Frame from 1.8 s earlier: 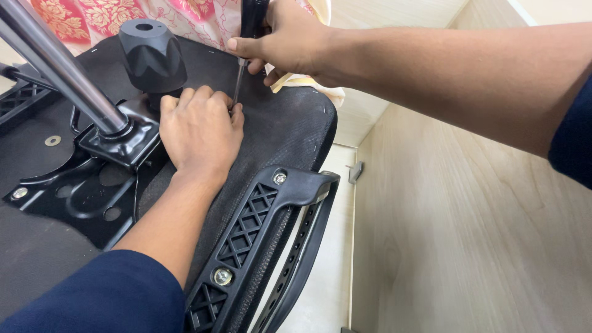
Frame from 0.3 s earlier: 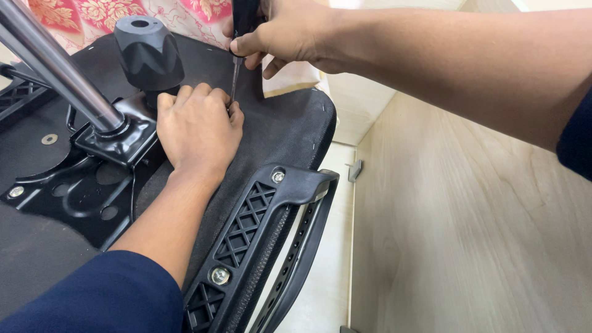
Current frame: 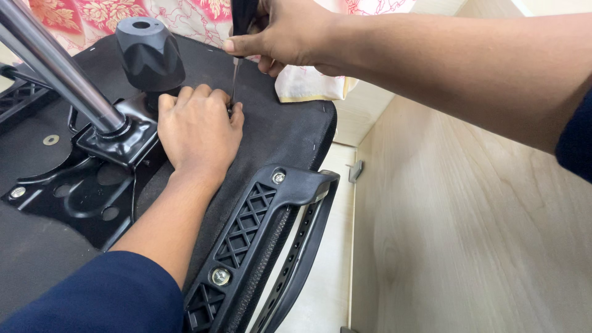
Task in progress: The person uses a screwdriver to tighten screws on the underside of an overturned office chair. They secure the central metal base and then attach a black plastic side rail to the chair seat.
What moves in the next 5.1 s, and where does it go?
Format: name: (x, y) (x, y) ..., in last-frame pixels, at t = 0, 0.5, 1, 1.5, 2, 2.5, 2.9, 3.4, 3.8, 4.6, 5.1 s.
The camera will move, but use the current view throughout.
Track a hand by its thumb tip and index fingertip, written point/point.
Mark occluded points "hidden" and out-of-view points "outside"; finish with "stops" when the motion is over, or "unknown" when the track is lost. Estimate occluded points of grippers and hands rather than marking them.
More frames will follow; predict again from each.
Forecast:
right hand: (226, 46)/(254, 45) (234, 42)/(244, 40) (226, 41)/(247, 40) (226, 43)/(241, 47) (226, 33)/(243, 46) (230, 39)/(255, 50) (225, 39)/(249, 41) (227, 58)/(232, 46) (222, 53)/(228, 33) (232, 41)/(250, 36) (233, 38)/(254, 38)

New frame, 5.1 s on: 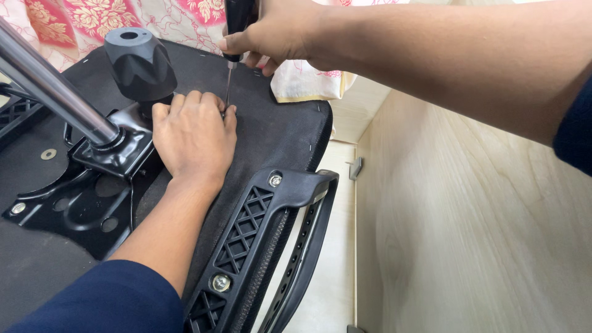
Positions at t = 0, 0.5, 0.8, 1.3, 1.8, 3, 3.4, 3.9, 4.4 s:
right hand: (224, 44)/(246, 42) (213, 54)/(239, 51) (228, 52)/(235, 46) (216, 55)/(243, 48) (223, 47)/(240, 44) (220, 56)/(243, 60) (218, 51)/(247, 55) (221, 54)/(246, 55) (221, 58)/(254, 58)

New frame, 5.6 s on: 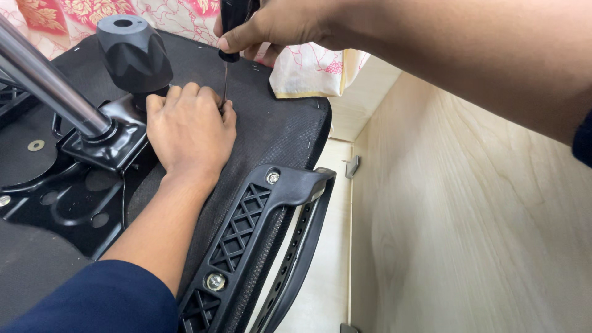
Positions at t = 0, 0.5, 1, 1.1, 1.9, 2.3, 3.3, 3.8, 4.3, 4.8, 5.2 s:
black-handled screwdriver: (233, 26) (235, 26) (237, 43) (239, 46) (233, 36) (235, 34) (239, 39) (237, 35) (238, 49) (241, 46) (237, 36)
right hand: (224, 50)/(247, 54) (216, 41)/(243, 45) (220, 48)/(247, 56) (220, 52)/(242, 58) (230, 62)/(243, 44) (226, 60)/(248, 34) (232, 67)/(227, 47) (219, 52)/(248, 49) (222, 48)/(236, 45) (235, 43)/(233, 30) (228, 46)/(256, 49)

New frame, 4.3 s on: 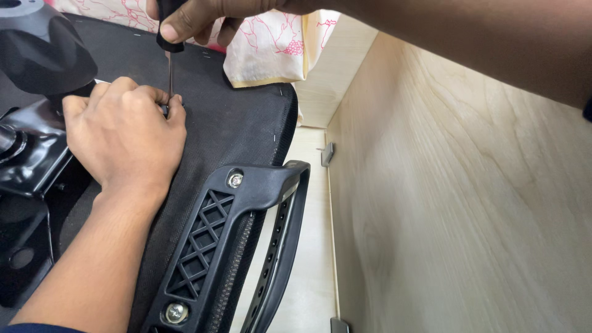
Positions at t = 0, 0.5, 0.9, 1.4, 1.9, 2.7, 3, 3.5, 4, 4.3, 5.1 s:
black-handled screwdriver: (170, 37) (173, 34) (170, 22) (168, 10) (157, 6) (163, 22) (165, 23) (164, 16) (154, 18) (174, 16) (176, 14)
right hand: (145, 37)/(170, 33) (160, 30)/(162, 14) (160, 35)/(198, 36) (162, 59)/(151, 23) (153, 48)/(145, 37) (158, 46)/(155, 28) (160, 51)/(153, 34) (168, 46)/(154, 27) (157, 46)/(152, 29) (159, 45)/(179, 21) (151, 37)/(189, 24)

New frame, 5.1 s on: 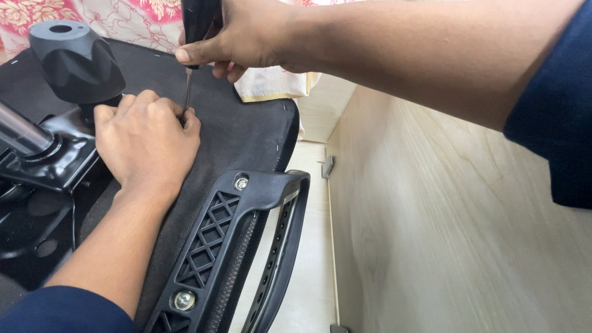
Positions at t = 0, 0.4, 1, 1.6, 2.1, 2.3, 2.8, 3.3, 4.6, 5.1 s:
black-handled screwdriver: (196, 39) (196, 42) (180, 43) (175, 107) (306, 121) (300, 169) (299, 209) (298, 217) (305, 178) (315, 189)
left hand: (191, 112)/(175, 123) (191, 114)/(178, 119) (273, 159)/(180, 132) (245, 258)/(199, 179) (248, 323)/(191, 231) (247, 321)/(188, 231) outside/(190, 235) outside/(195, 232) (253, 268)/(243, 238) (239, 253)/(230, 230)
right hand: (175, 58)/(205, 47) (186, 79)/(174, 61) (159, 74)/(172, 62) (121, 76)/(178, 91) (272, 87)/(294, 110) (259, 160)/(296, 177) (263, 225)/(287, 218) (265, 230)/(288, 223) (306, 210)/(285, 186) (305, 222)/(303, 161)

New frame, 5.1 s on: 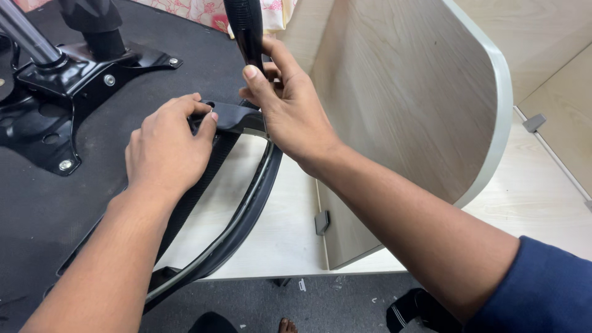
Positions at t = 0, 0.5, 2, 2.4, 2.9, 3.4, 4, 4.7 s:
black-handled screwdriver: (253, 57) (256, 29) (236, 41) (247, 45) (249, 45) (225, 37) (229, 41) (203, 42)
left hand: (212, 120)/(206, 114) (218, 131)/(218, 114) (220, 116)/(223, 109) (220, 118)/(224, 112) (223, 120)/(224, 114) (219, 117)/(220, 112) (225, 115)/(217, 117) (222, 115)/(218, 124)
right hand: (247, 72)/(246, 43) (245, 33)/(250, 8) (232, 59)/(218, 41) (244, 53)/(232, 38) (249, 53)/(237, 18) (221, 51)/(215, 30) (221, 56)/(221, 35) (178, 45)/(183, 23)

